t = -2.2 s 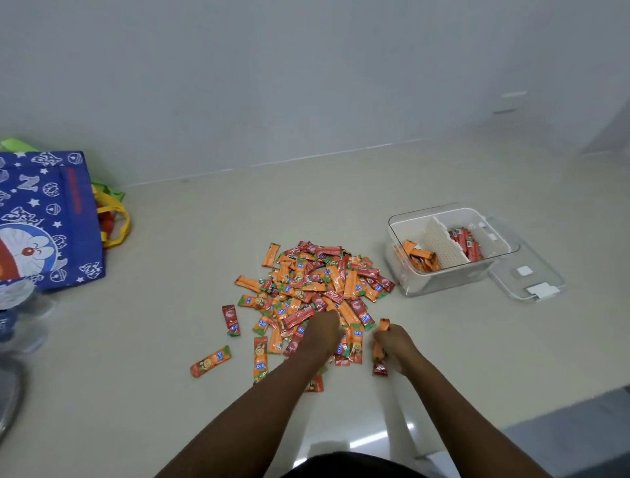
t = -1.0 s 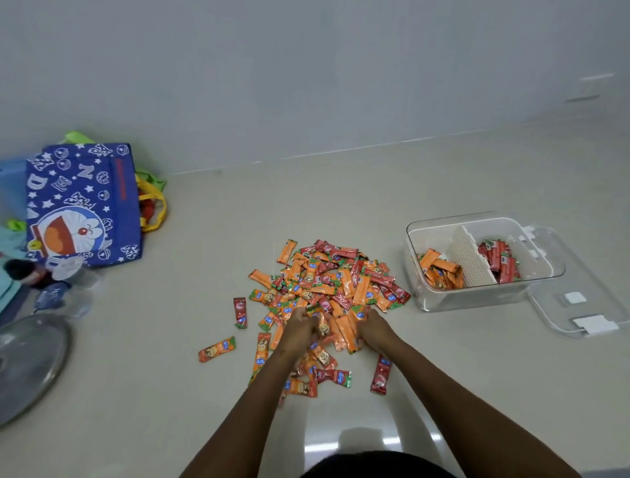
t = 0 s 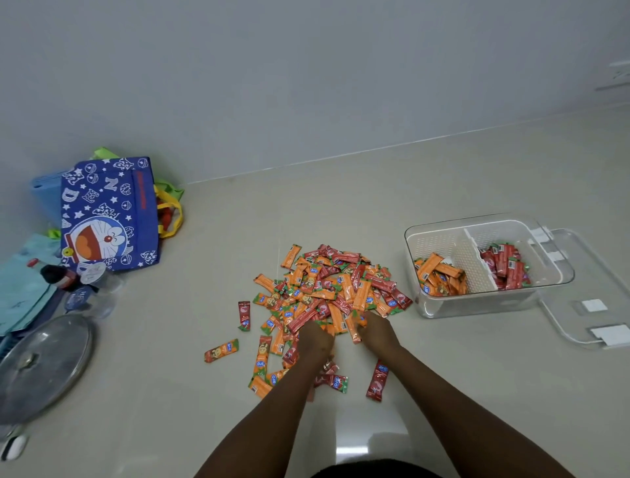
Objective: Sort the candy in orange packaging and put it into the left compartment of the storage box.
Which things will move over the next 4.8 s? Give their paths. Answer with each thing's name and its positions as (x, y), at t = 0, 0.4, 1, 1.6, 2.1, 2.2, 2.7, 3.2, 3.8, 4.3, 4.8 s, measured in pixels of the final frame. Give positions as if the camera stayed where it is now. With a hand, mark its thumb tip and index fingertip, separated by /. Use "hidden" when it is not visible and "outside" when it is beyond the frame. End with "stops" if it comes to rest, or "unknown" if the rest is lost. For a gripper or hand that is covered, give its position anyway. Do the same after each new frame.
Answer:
bunch of orange candy packets: (360, 323) (357, 327) (383, 330) (355, 296) (375, 295) (380, 294) (358, 295) (372, 291) (413, 270) (432, 274) (447, 281)
bunch of orange candy packets: (321, 333) (298, 336) (329, 321) (276, 306) (267, 278) (269, 280) (267, 293) (262, 298) (296, 281) (383, 247) (450, 257)
left hand: (327, 339)/(321, 337) (303, 335)/(306, 334) (340, 319)/(321, 313) (285, 299)/(275, 297) (262, 290)/(265, 276) (261, 289)/(263, 279) (259, 297)/(261, 297) (265, 305)/(256, 304) (297, 291)/(293, 286) (392, 251)/(385, 253) (452, 262)/(448, 265)
right hand: (359, 324)/(360, 318) (349, 328)/(352, 330) (369, 317)/(370, 321) (341, 294)/(347, 289) (359, 301)/(369, 301) (360, 300)/(373, 300) (346, 304)/(353, 308) (355, 297)/(359, 294) (397, 272)/(398, 275) (445, 276)/(437, 277) (505, 245)/(502, 236)

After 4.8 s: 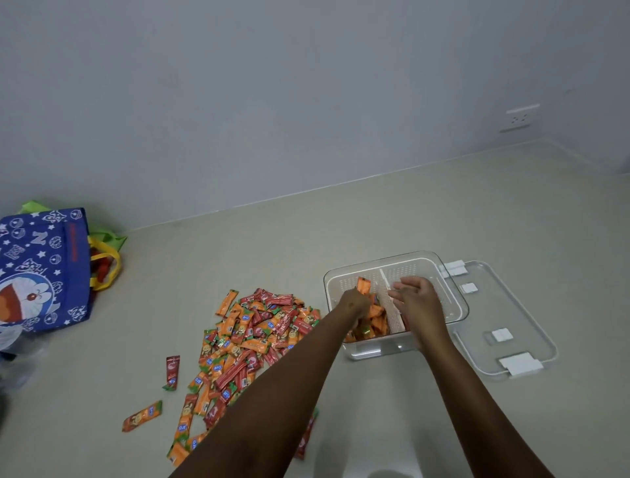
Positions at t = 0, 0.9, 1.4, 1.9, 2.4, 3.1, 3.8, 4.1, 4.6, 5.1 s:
bunch of orange candy packets: (365, 299) (349, 316) hidden hidden hidden hidden hidden hidden hidden hidden
bunch of red candy packets: hidden (297, 434) (324, 415) (303, 335) (300, 362) (269, 380) (237, 426) (242, 404) (249, 359) (256, 383)
bunch of red candy packets: hidden hidden (293, 382) (230, 348) (224, 364) (218, 375) (161, 403) (137, 385) (157, 369) (176, 414)
left hand: (364, 305)/(365, 307) (251, 379)/(256, 380) (296, 383)/(296, 376) (248, 346)/(247, 343) (234, 367)/(231, 362) (240, 371)/(231, 376) (173, 398)/(178, 395) (151, 378)/(158, 385) (171, 370)/(174, 379) (190, 418)/(188, 408)
right hand: (402, 288)/(400, 279) (290, 429)/(315, 411) (329, 398)/(327, 403) (299, 333)/(301, 326) (288, 351)/(301, 353) (260, 375)/(271, 371) (235, 438)/(241, 425) (227, 410)/(242, 403) (251, 359)/(255, 355) (252, 377)/(262, 369)

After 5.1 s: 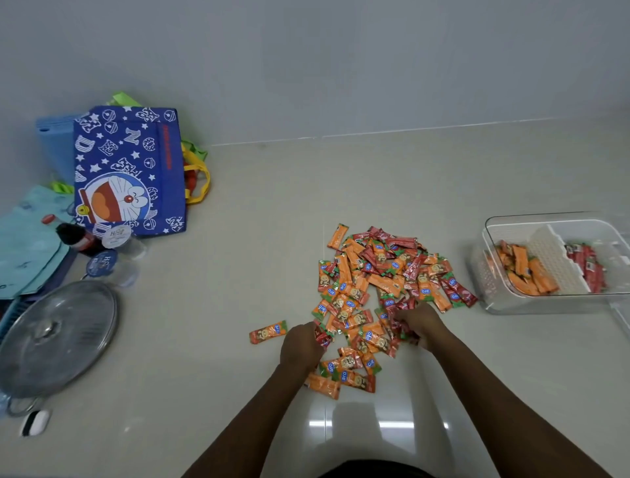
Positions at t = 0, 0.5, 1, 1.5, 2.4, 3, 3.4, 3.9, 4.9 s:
bunch of red candy packets: (404, 320) (425, 297) (427, 263) (399, 260) (562, 245) (593, 263) (596, 272) stops
bunch of red candy packets: (319, 337) (336, 296) (370, 254) (346, 248) (474, 226) (580, 229) (593, 254) (588, 257) (588, 257)
left hand: (326, 342)/(318, 332) (349, 286)/(354, 286) (368, 259)/(378, 240) (359, 243)/(354, 250) (495, 215)/(490, 217) (600, 227)/(601, 228) (618, 238)/(599, 238) (523, 250)/(524, 249) (405, 252)/(411, 253)
right hand: (391, 314)/(397, 308) (415, 277)/(422, 284) (417, 257)/(420, 263) (384, 260)/(393, 257) (563, 232)/(546, 237) (619, 257)/(611, 257) outside (589, 257)/(584, 253) (457, 283)/(454, 285)

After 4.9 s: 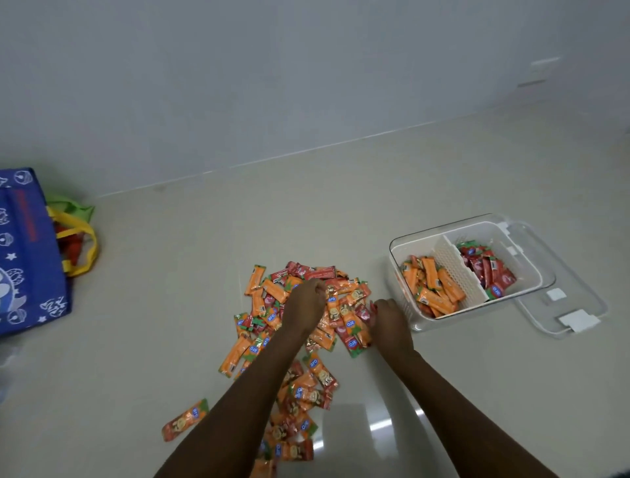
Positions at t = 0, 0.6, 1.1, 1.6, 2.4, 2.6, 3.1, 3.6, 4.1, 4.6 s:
bunch of red candy packets: (372, 310) (368, 310) (377, 333) (381, 360) (301, 371) (294, 327) (281, 306) (266, 298) (277, 297) (280, 297)
bunch of red candy packets: hidden (304, 264) (336, 332) (297, 330) (205, 381) (213, 349) (244, 300) (217, 298) (224, 306) (217, 302)
left hand: (319, 292)/(326, 291) (305, 264)/(308, 261) (340, 344)/(346, 333) (309, 329)/(303, 324) (216, 384)/(226, 381) (228, 336)/(234, 351) (259, 298)/(248, 300) (224, 296)/(222, 298) (223, 311)/(220, 308) (228, 305)/(230, 304)
right hand: (376, 311)/(375, 312) (368, 309)/(367, 311) (372, 327)/(373, 326) (369, 337)/(374, 353) (288, 366)/(290, 386) (285, 325)/(287, 335) (275, 310)/(280, 317) (265, 302)/(256, 291) (266, 300)/(271, 288) (270, 285)/(261, 293)

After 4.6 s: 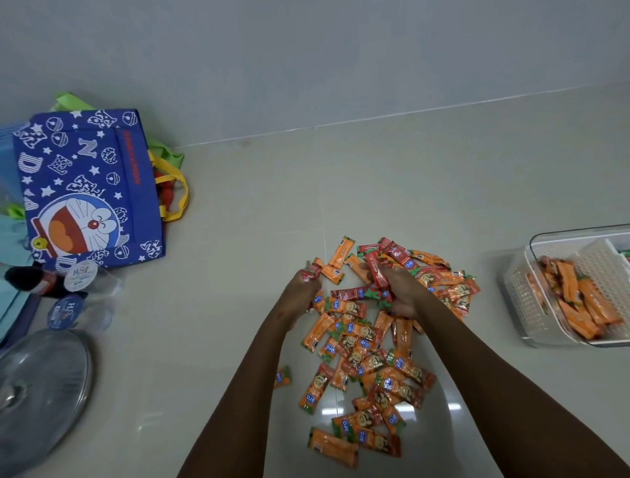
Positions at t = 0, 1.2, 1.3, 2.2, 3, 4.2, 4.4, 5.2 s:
bunch of red candy packets: (379, 279) (412, 249) (401, 252) (388, 246) (449, 239) (610, 301) outside outside
bunch of red candy packets: (310, 273) (371, 246) (369, 242) (352, 253) (370, 264) (468, 274) (547, 265) outside
left hand: (321, 278)/(323, 278) (378, 251)/(367, 245) (373, 245)/(364, 242) (364, 255)/(358, 249) (383, 262)/(378, 273) (508, 273)/(494, 269) (608, 265)/(590, 264) outside
right hand: (370, 264)/(358, 271) (405, 251)/(407, 244) (401, 250)/(406, 245) (389, 249)/(396, 234) (436, 231)/(442, 226) (619, 269)/(600, 277) outside outside

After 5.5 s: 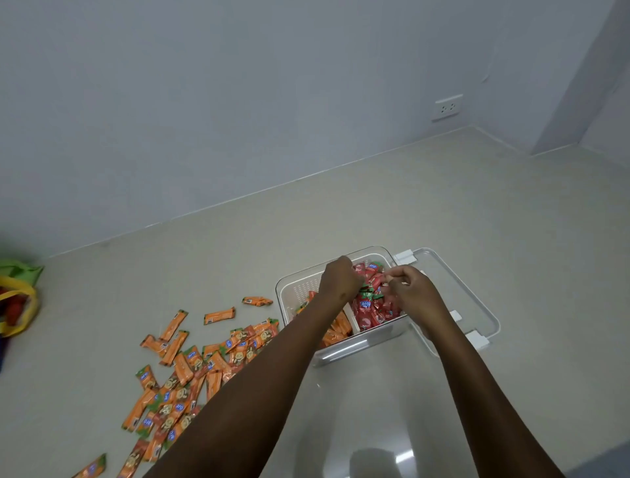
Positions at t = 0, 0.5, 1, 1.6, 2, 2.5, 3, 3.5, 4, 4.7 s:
bunch of orange candy packets: hidden hidden (200, 437) (208, 428) (200, 434) (177, 451) (186, 422) (155, 469) (173, 447) (172, 386)
bunch of orange candy packets: hidden hidden hidden (163, 468) (142, 470) (113, 476) (123, 462) (97, 468) outside outside
left hand: (362, 277)/(350, 269) (213, 388)/(214, 381) (119, 475)/(127, 466) (167, 462)/(176, 443) (137, 474)/(142, 464) (109, 473)/(112, 469) (133, 465)/(124, 466) outside/(86, 469) outside outside
right hand: (389, 277)/(382, 277) (263, 361)/(261, 357) (201, 432)/(206, 418) (191, 435)/(209, 423) (187, 430)/(196, 424) (171, 475)/(182, 449) (156, 447)/(188, 419) outside (171, 460)/(171, 455) (157, 397)/(167, 392)

